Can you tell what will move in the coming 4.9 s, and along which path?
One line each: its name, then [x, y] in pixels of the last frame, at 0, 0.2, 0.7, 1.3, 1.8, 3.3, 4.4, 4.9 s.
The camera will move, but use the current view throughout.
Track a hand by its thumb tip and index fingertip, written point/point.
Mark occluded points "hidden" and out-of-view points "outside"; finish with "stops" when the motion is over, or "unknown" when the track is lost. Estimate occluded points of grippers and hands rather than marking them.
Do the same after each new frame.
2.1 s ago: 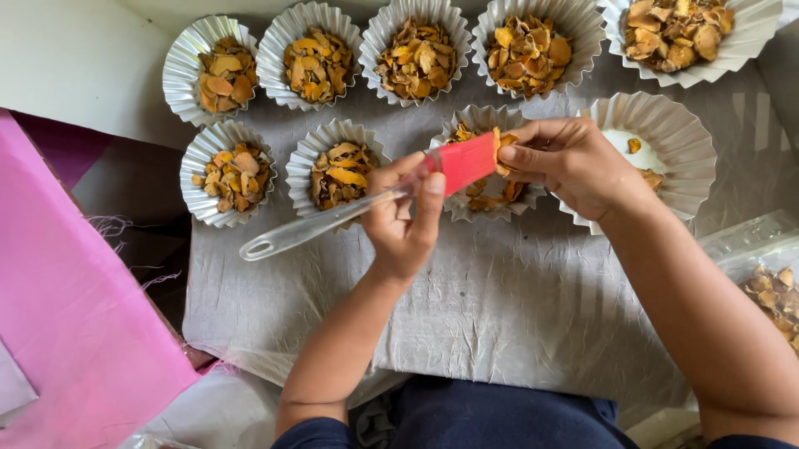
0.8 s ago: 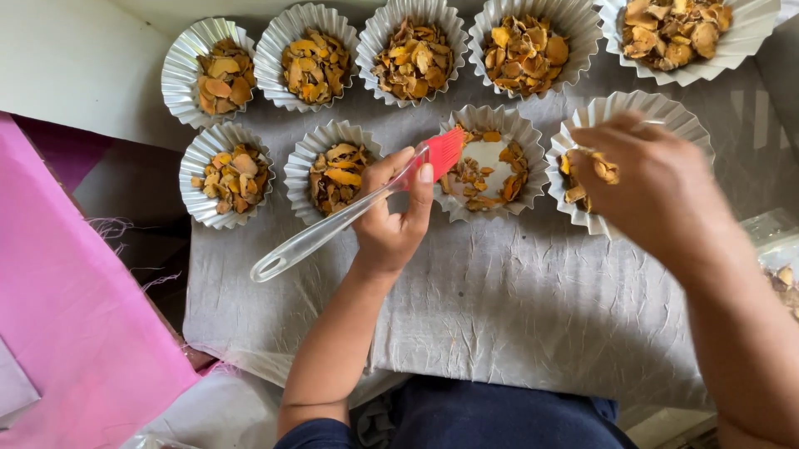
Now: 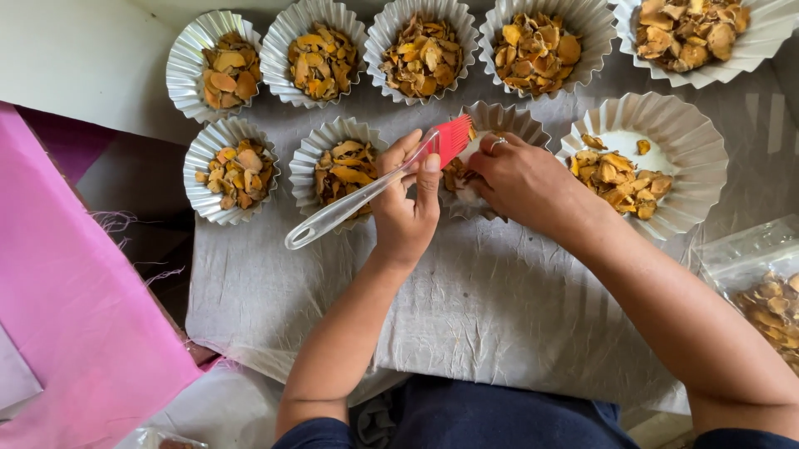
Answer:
red silicone brush with clear handle: [390, 178] [388, 179] [398, 196] [401, 204] [400, 183] [403, 209] [392, 176] [388, 176]
pinch of dried turmeric slices: hidden hidden [514, 149] [549, 149] hidden hidden hidden hidden
left hand: [431, 161]/[414, 130] [434, 161]/[417, 132] [443, 182]/[428, 151] [448, 189]/[442, 167] [445, 172]/[435, 144] [445, 193]/[434, 167] [436, 161]/[426, 137] [434, 160]/[422, 137]
right hand: [469, 182]/[478, 168] [487, 170]/[486, 160] [529, 145]/[516, 141] [566, 159]/[552, 153] [536, 184]/[525, 147] [539, 147]/[527, 138] [495, 211]/[488, 172] [489, 182]/[487, 177]

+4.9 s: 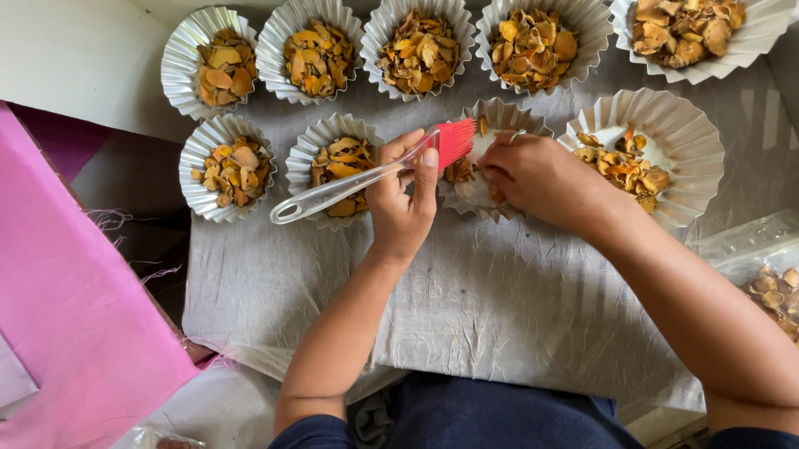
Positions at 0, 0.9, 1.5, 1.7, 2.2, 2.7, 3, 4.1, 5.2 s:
red silicone brush with clear handle: [385, 171] [417, 218] [393, 182] [402, 181] [396, 181] [382, 176] [381, 173] [419, 217] [401, 184]
pinch of dried turmeric slices: hidden hidden hidden hidden hidden hidden [463, 170] [523, 150] [644, 174]
left hand: [431, 154]/[419, 131] [466, 199]/[456, 176] [439, 169]/[422, 133] [444, 162]/[432, 126] [436, 159]/[425, 125] [415, 156]/[400, 123] [420, 153]/[405, 120] [462, 194]/[452, 161] [442, 161]/[434, 133]
right hand: [486, 177]/[484, 172] [525, 168]/[507, 139] [588, 180]/[584, 132] [522, 191]/[516, 179] [504, 186]/[501, 163] [469, 181]/[463, 158] [479, 182]/[472, 164] [543, 153]/[532, 129] [499, 173]/[496, 167]

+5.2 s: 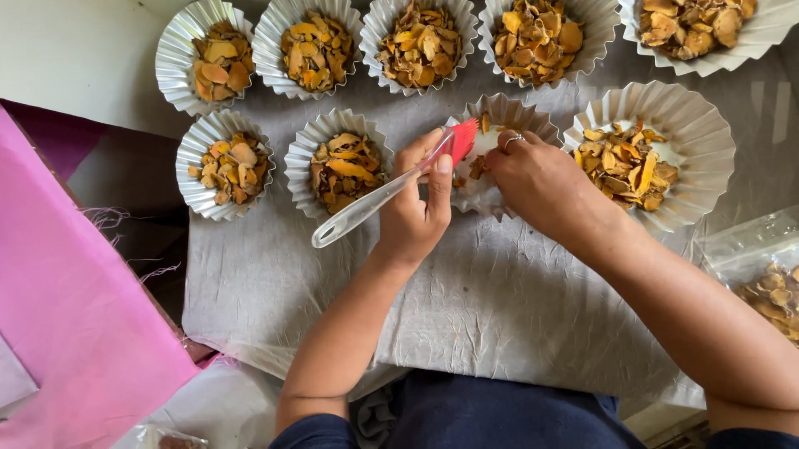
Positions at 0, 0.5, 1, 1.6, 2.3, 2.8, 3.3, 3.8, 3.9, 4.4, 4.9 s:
red silicone brush with clear handle: [402, 181] [403, 200] [426, 208] [395, 178] [394, 174] [412, 207] [403, 197] [404, 181] [418, 185] [491, 150] [389, 161]
left hand: [443, 158]/[435, 128] [449, 186]/[439, 150] [466, 190]/[464, 159] [441, 166]/[430, 132] [436, 156]/[427, 125] [469, 200]/[461, 163] [446, 188]/[441, 151] [456, 175]/[454, 149] [471, 182]/[466, 154] [514, 158]/[511, 142] [431, 148]/[424, 120]
right hand: [501, 169]/[498, 163] [506, 153]/[501, 133] [516, 168]/[507, 152] [589, 173]/[587, 134] [490, 170]/[494, 164] [538, 141]/[524, 133] [543, 145]/[531, 135] [644, 185]/[641, 155] [643, 162]/[646, 136] [552, 214]/[543, 203] [501, 180]/[498, 134]

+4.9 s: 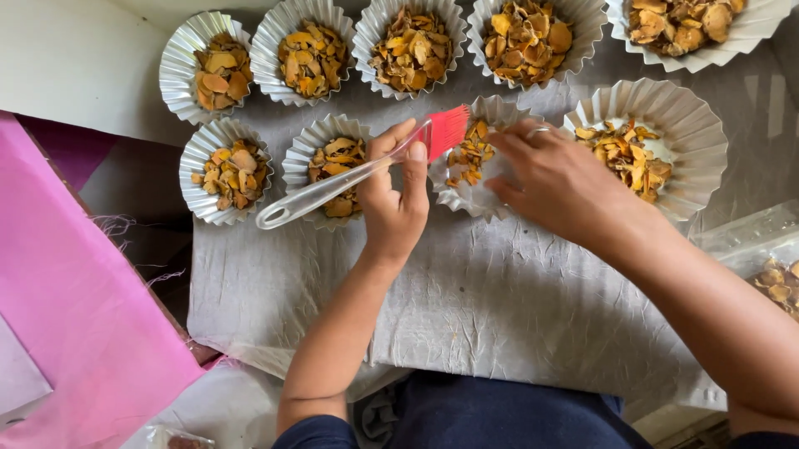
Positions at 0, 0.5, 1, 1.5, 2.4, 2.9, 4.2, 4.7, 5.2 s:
red silicone brush with clear handle: [377, 165] [374, 162] [371, 166] [393, 195] [395, 180] [383, 171] [394, 211] [390, 183] [387, 180]
pinch of dried turmeric slices: hidden hidden hidden hidden [472, 146] [459, 160] [550, 143] hidden hidden
left hand: [417, 151]/[411, 124] [415, 148]/[407, 121] [415, 149]/[406, 124] [435, 183]/[427, 155] [423, 159]/[411, 120] [412, 155]/[398, 117] [425, 208]/[421, 171] [421, 171]/[413, 134] [414, 161]/[405, 122]
right hand: [491, 181]/[488, 135] [470, 167]/[473, 149] [476, 150]/[476, 146] [516, 134]/[507, 126] [493, 174]/[506, 147] [454, 180]/[465, 146] [571, 139]/[556, 132] [548, 168]/[543, 142] [466, 182]/[473, 166]

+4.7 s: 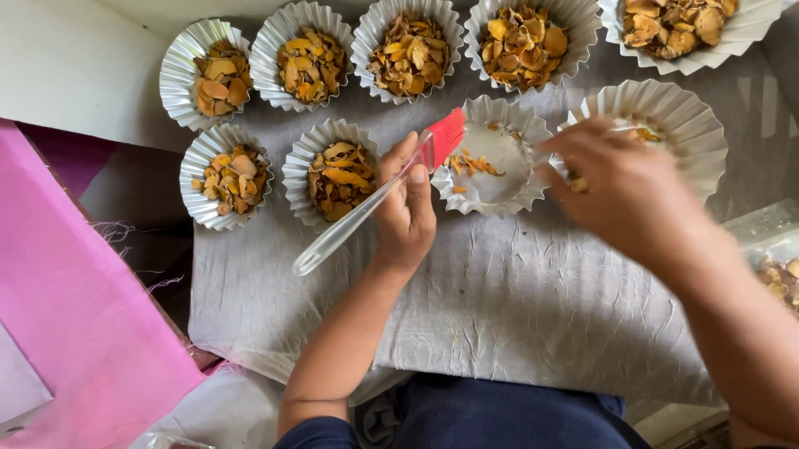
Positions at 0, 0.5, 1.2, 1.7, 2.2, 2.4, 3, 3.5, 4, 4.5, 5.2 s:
red silicone brush with clear handle: [388, 187] [385, 183] [383, 180] [382, 180] [383, 197] [413, 203] [400, 205] [406, 187] [392, 180] [388, 181] [371, 180]
pinch of dried turmeric slices: hidden hidden hidden hidden hidden hidden hidden [466, 161] [466, 161] [468, 162] [488, 152]
left hand: [418, 175]/[410, 138] [412, 164]/[402, 127] [412, 165]/[398, 125] [411, 166]/[398, 128] [408, 188]/[398, 149] [445, 194]/[444, 156] [433, 196]/[431, 160] [437, 169]/[432, 131] [423, 164]/[415, 127] [420, 165]/[410, 127] [402, 168]/[383, 131]
right hand: [543, 171]/[538, 145] [464, 185]/[470, 170] [464, 172]/[466, 163] [464, 170]/[467, 169] [497, 149]/[494, 138] [512, 137]/[506, 127] [620, 148]/[611, 138] [497, 164]/[500, 158] [500, 142]/[490, 125] [484, 163]/[486, 160] [471, 161]/[470, 162]

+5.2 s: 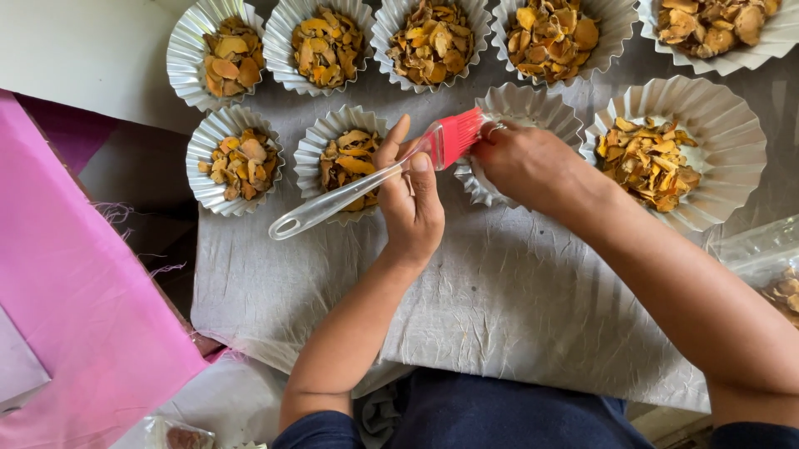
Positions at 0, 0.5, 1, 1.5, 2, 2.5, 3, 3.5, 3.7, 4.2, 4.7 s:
red silicone brush with clear handle: [390, 172] [418, 184] [416, 187] [415, 180] [406, 172] [405, 172] [429, 192] [413, 189] [411, 185] [407, 178] [405, 174]
pinch of dried turmeric slices: [510, 147] [531, 139] hidden hidden hidden hidden hidden hidden hidden hidden hidden
left hand: [423, 161]/[404, 121] [447, 176]/[446, 132] [447, 183]/[445, 146] [447, 166]/[439, 125] [438, 156]/[427, 116] [437, 156]/[426, 116] [457, 188]/[461, 153] [442, 183]/[438, 144] [446, 177]/[441, 139] [439, 160]/[434, 123] [436, 158]/[430, 121]
right hand: [490, 156]/[488, 157] [538, 133]/[535, 126] [631, 167]/[625, 150] [529, 176]/[522, 173] [501, 172]/[495, 160] [478, 165]/[492, 164] [537, 128]/[530, 132] [678, 134]/[681, 139] [678, 141]/[695, 145] [494, 161]/[502, 161] [476, 161]/[492, 162]

